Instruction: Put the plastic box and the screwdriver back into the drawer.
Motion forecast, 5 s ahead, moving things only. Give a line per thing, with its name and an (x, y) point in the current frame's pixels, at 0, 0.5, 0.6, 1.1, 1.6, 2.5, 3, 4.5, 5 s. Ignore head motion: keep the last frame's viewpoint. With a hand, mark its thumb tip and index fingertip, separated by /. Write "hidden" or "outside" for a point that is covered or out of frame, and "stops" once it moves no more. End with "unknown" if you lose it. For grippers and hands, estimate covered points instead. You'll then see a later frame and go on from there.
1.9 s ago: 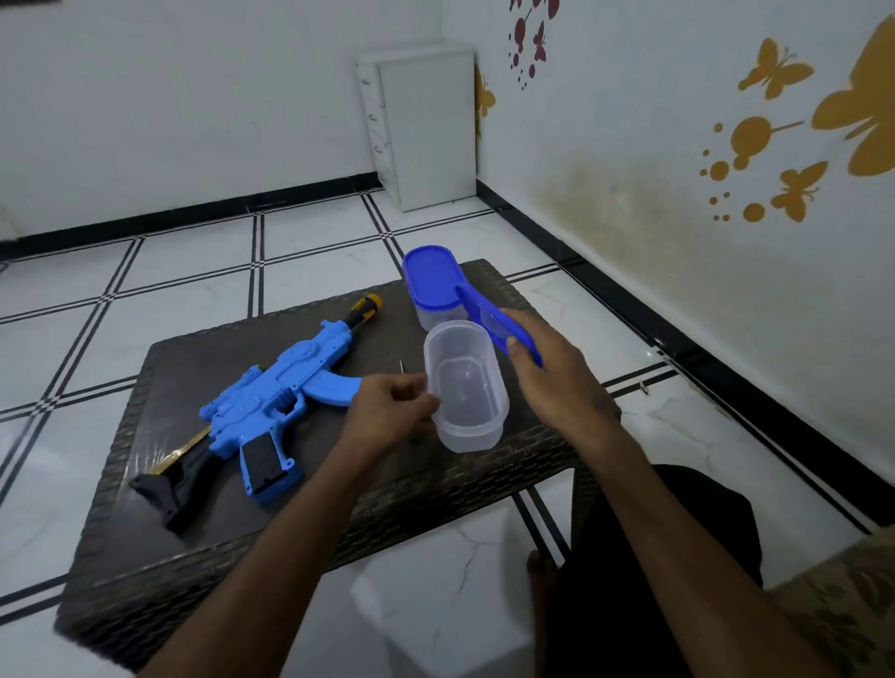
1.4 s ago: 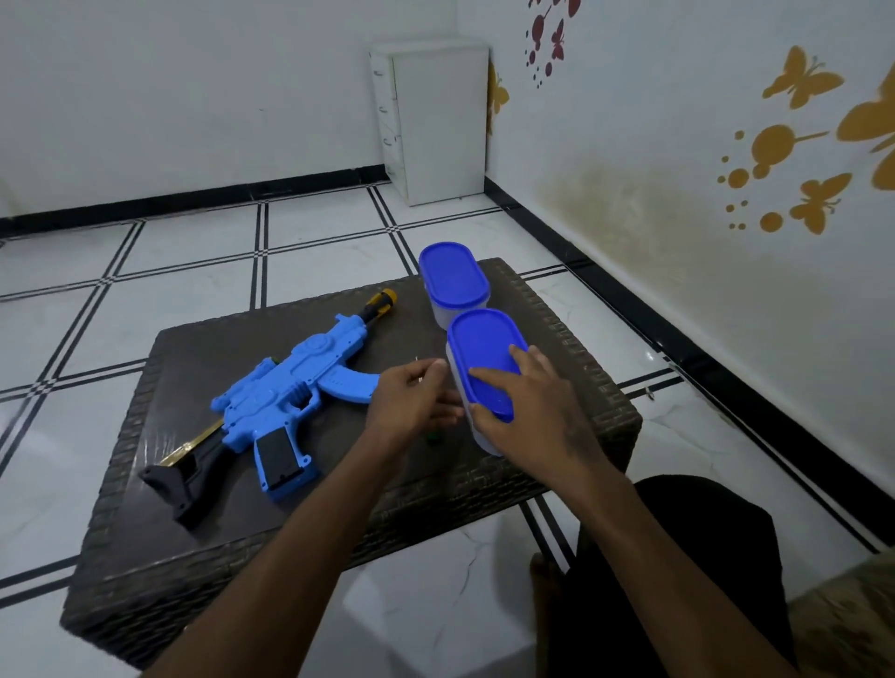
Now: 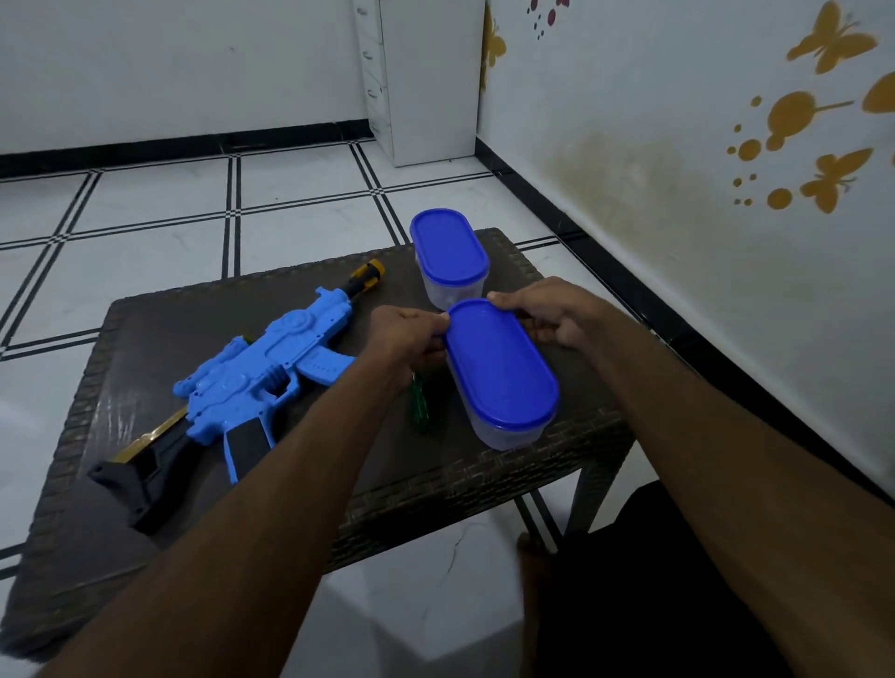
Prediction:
green-handled screwdriver: (418, 394) (418, 394) (418, 394) (418, 394) (418, 394) (418, 394) (418, 394) (400, 408) (409, 399)
left hand: (448, 321)/(448, 324) (446, 314)/(441, 346) (465, 336)/(451, 373) (501, 397)/(483, 430) (498, 390)/(485, 426) (517, 410)/(506, 444) (512, 401)/(504, 444) (425, 383)/(396, 397) (426, 396)/(400, 388)
right hand: (485, 301)/(495, 312) (494, 294)/(500, 319) (499, 313)/(505, 333) (522, 356)/(525, 368) (522, 353)/(528, 359) (527, 398)/(528, 347) (528, 391)/(534, 387) (516, 388)/(523, 397) (510, 364)/(524, 355)

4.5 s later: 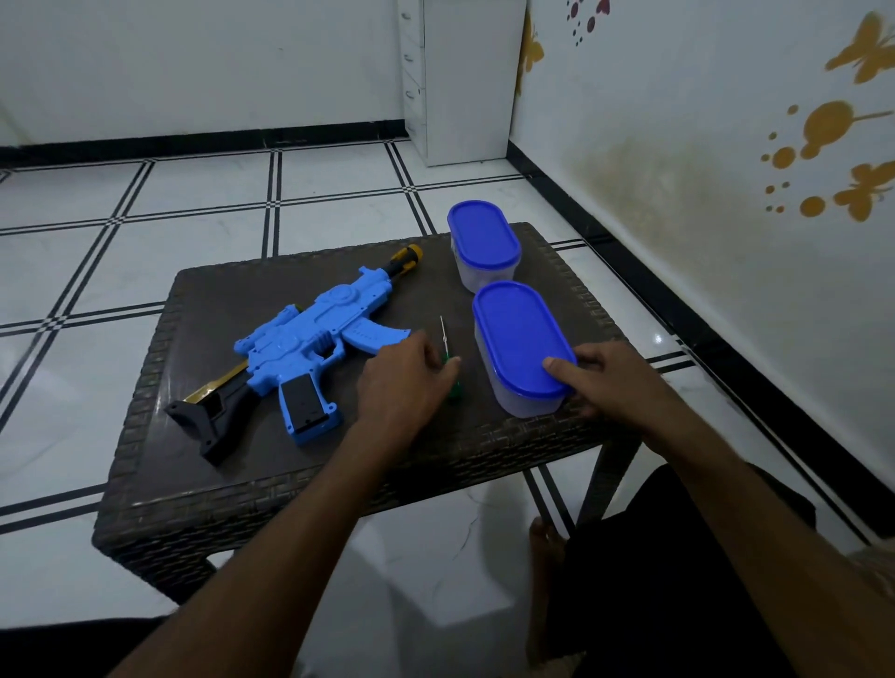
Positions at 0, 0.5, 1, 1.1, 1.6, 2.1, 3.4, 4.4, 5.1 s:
clear oval plastic box: (522, 363) (519, 363) (504, 365) (499, 365) (428, 339) (405, 318) (410, 336) (384, 342) (363, 280)
blue oval lid: (523, 338) (521, 340) (506, 342) (501, 342) (434, 314) (404, 290) (410, 309) (380, 313) (362, 258)
plastic box with blue lid: (484, 245) (484, 245) (484, 245) (484, 245) (484, 245) (483, 244) (497, 306) (508, 346) (478, 261)
green-handled screwdriver: (447, 354) (452, 353) (400, 320) (389, 319) (319, 313) (292, 298) (304, 320) (254, 349) (247, 236)
left hand: (459, 352)/(432, 364) (458, 367)/(434, 359) (426, 306)/(409, 329) (437, 294)/(401, 324) (423, 318)/(378, 330) (387, 299)/(384, 316) (393, 315)/(389, 332) (359, 321)/(356, 334) (341, 260)/(346, 279)
right hand: (543, 361)/(548, 371) (537, 340)/(551, 335) (525, 334)/(533, 360) (522, 335)/(523, 364) (488, 283)/(486, 295) (484, 283)/(499, 244) (484, 290)/(513, 314) (518, 333)/(495, 333) (468, 224)/(476, 231)

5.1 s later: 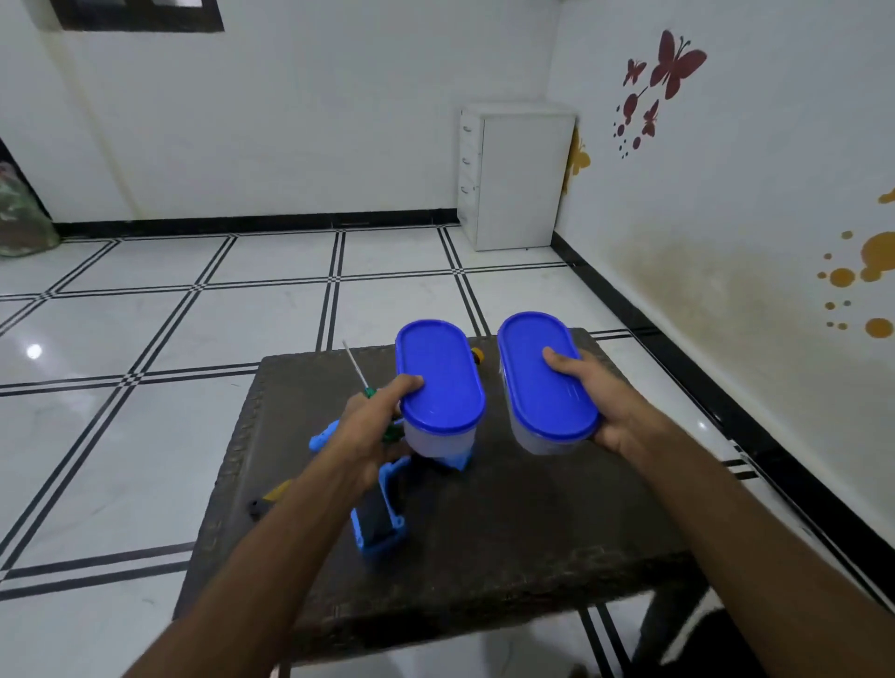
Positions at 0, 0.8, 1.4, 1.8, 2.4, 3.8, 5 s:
clear oval plastic box: (439, 397) (283, 142) outside outside outside (330, 1) (428, 134)
blue oval lid: (439, 376) (286, 134) outside outside outside outside (428, 134)
plastic box with blue lid: (547, 383) (460, 112) outside outside outside (370, 12) (441, 156)
green-handled screwdriver: (366, 387) (191, 131) outside outside outside outside (420, 129)
left hand: (422, 380)/(421, 393) (258, 128)/(245, 159) outside outside outside outside/(322, 5) (423, 134)/(420, 132)
right hand: (541, 351)/(544, 352) (468, 112)/(474, 139) outside outside outside (378, 9)/(389, 23) (444, 159)/(465, 157)

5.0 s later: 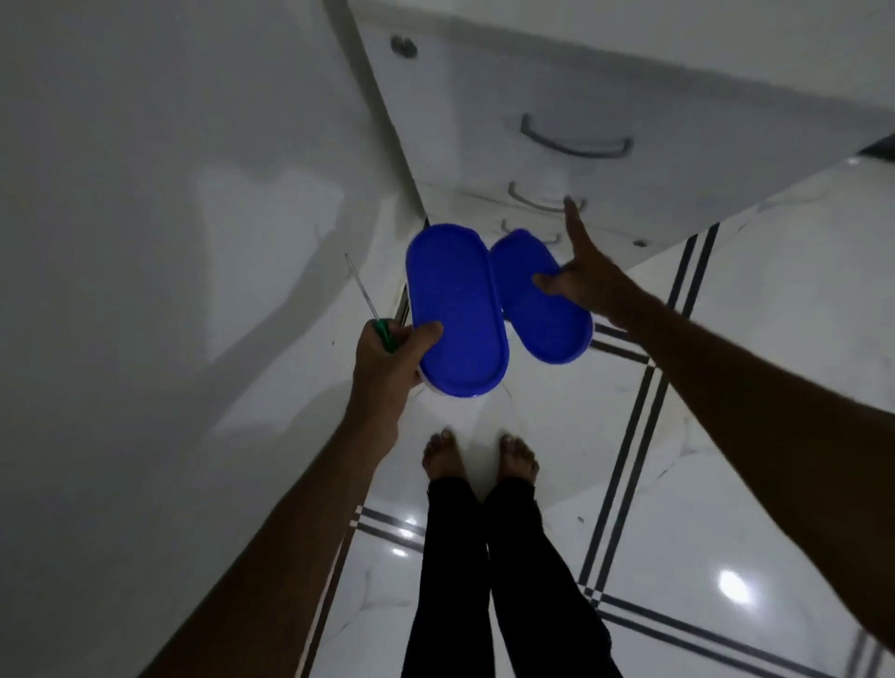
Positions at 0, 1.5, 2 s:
clear oval plastic box: (456, 313) (429, 343) (485, 301)
blue oval lid: (456, 309) (429, 340) (488, 297)
plastic box with blue lid: (541, 296) (535, 534) (575, 316)
green-handled screwdriver: (378, 320) (339, 339) (419, 273)
white drawer with metal handle: (545, 204) (526, 295) (526, 295)
left hand: (435, 327)/(410, 334) (400, 357)/(378, 367) (475, 311)/(456, 300)
right hand: (534, 283)/(565, 202) (539, 498)/(552, 443) (597, 301)/(624, 277)

